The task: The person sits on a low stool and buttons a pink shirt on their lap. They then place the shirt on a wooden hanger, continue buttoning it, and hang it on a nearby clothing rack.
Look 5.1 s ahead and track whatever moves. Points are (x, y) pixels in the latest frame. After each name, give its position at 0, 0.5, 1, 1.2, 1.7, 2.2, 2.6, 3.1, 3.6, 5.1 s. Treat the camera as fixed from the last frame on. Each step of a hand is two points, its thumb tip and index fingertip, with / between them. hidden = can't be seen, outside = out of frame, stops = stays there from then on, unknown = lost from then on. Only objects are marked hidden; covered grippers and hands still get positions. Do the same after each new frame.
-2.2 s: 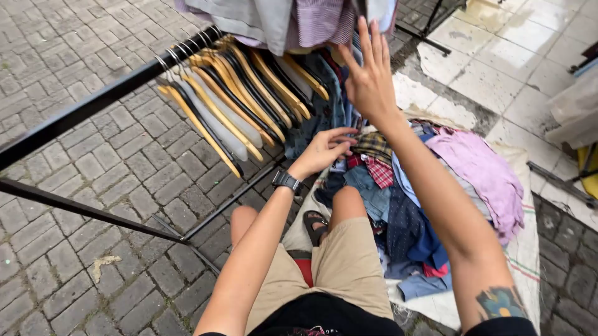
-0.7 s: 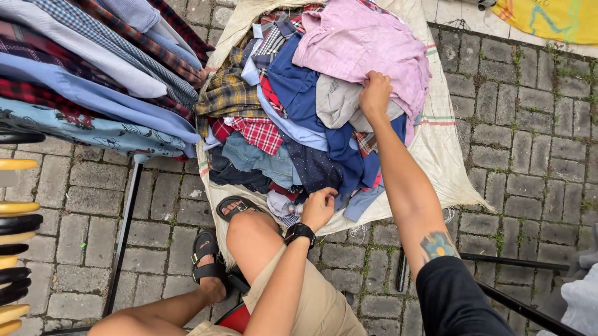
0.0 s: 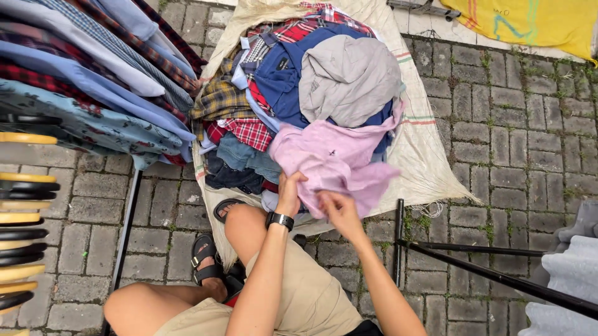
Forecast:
pink button-up shirt: (332, 163) (274, 190) (200, 258) outside outside outside outside outside outside outside
left hand: (307, 178)/(298, 162) (240, 172)/(245, 155) (19, 201)/(34, 182) outside outside outside outside outside outside outside
right hand: (323, 197)/(315, 195) (285, 203)/(277, 185) (276, 112)/(276, 117) (256, 189)/(251, 185) outside outside outside outside outside outside

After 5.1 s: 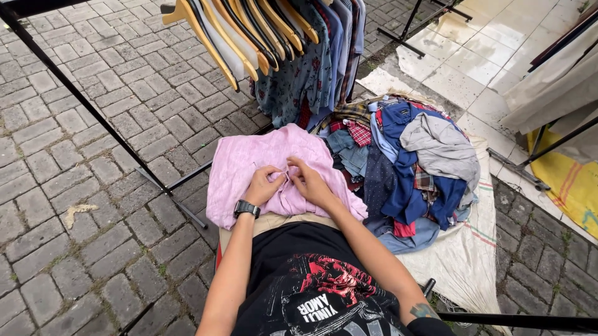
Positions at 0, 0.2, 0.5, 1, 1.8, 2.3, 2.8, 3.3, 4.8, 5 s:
pink button-up shirt: (278, 170) (282, 167) (279, 168) (279, 166) (277, 164) (278, 164) (279, 163) (278, 161) stops
left hand: (286, 174)/(285, 173) (292, 175)/(290, 173) (290, 173)/(289, 173) (284, 166)/(288, 165) (280, 168)/(281, 157) (288, 181)/(286, 180) (289, 175)/(290, 172) (285, 171)/(289, 171) (276, 171)/(275, 169) (283, 167)/(282, 167)
right hand: (295, 179)/(289, 159) (296, 175)/(290, 171) (295, 176)/(294, 172) (289, 183)/(284, 180) (289, 183)/(283, 180) (293, 185)/(287, 180) (292, 174)/(288, 172) (291, 173)/(284, 173) (300, 180)/(295, 175) (287, 187)/(283, 182)

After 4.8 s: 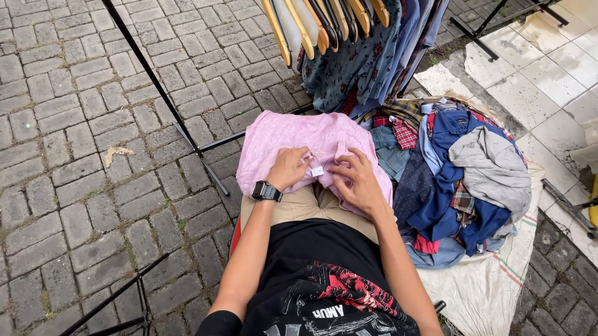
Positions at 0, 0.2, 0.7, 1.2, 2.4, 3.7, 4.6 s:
left hand: (311, 162)/(310, 160) (319, 160)/(318, 160) (323, 174)/(316, 174) (320, 168)/(318, 169) (334, 172)/(335, 163) (316, 163)/(319, 157) (333, 178)/(324, 175)
right hand: (335, 179)/(330, 172) (319, 182)/(317, 176) (326, 183)/(340, 186) (324, 180)/(326, 174) (339, 166)/(339, 168) (348, 158)/(350, 157) (348, 160)/(351, 159)

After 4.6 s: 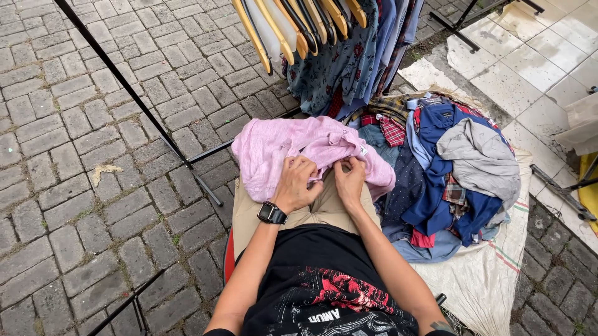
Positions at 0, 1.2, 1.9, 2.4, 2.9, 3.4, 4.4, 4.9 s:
pink button-up shirt: (308, 151) (301, 169) (302, 177) (299, 174) (301, 175) (313, 176) (350, 182) (344, 181)
left hand: (321, 182)/(312, 179) (322, 202)/(316, 187) (320, 195)/(314, 191) (319, 197)/(316, 195) (311, 194)/(313, 192) (319, 200)/(313, 198) (336, 197)/(339, 194) (331, 203)/(329, 199)
right hand: (336, 162)/(339, 161) (325, 182)/(323, 173) (326, 191)/(324, 189) (321, 183)/(320, 182) (321, 190)/(316, 189) (323, 196)/(319, 192) (352, 208)/(354, 204) (347, 209)/(351, 208)

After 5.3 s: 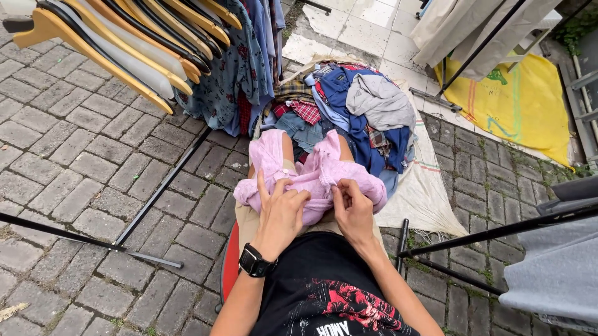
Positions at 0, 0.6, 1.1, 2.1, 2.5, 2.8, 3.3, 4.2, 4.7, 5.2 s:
pink button-up shirt: (308, 182) (309, 183) (305, 188) (298, 190) stops
left hand: (305, 204)/(307, 203) (315, 205)/(307, 203) (315, 206)/(317, 203) (299, 201)/(301, 194) (297, 214)/(304, 199) (300, 222)/(307, 212) (320, 218)/(303, 205) (292, 206)/(295, 197) (296, 205)/(293, 200) (272, 205)/(274, 201)
right hand: (334, 189)/(334, 189) (320, 201)/(319, 198) (318, 204)/(318, 202) (323, 188)/(322, 184) (314, 202)/(312, 199) (305, 209)/(310, 210) (307, 189)/(313, 198) (304, 195)/(301, 192) (297, 200)/(297, 201) (302, 203)/(319, 193)

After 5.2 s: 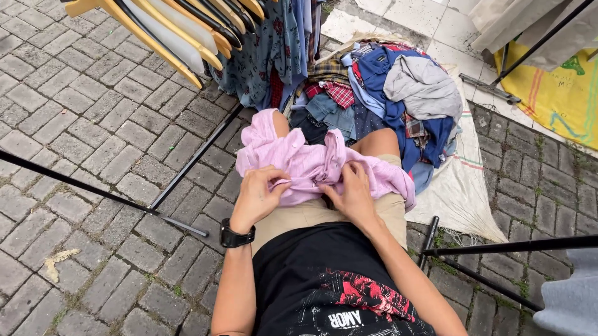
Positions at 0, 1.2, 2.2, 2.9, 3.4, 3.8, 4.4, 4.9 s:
pink button-up shirt: (318, 168) (322, 182) (325, 171) (357, 58) (334, 113) (283, 159) (253, 177) (253, 177)
wooden hanger: (145, 35) (145, 35) (145, 35) (145, 35) (145, 35) (145, 35) (145, 35) (124, 24)
left hand: (289, 186)/(292, 182) (301, 140)/(294, 138) (258, 108)/(260, 99) outside (200, 88)/(230, 110) (208, 176)/(201, 169) (176, 92)/(172, 93) (167, 68)/(167, 68)
right hand: (322, 188)/(340, 178) (320, 139)/(320, 136) (378, 121)/(374, 121) outside (464, 166)/(432, 141) (333, 132)/(332, 123) (174, 78)/(175, 61) (161, 67)/(173, 67)

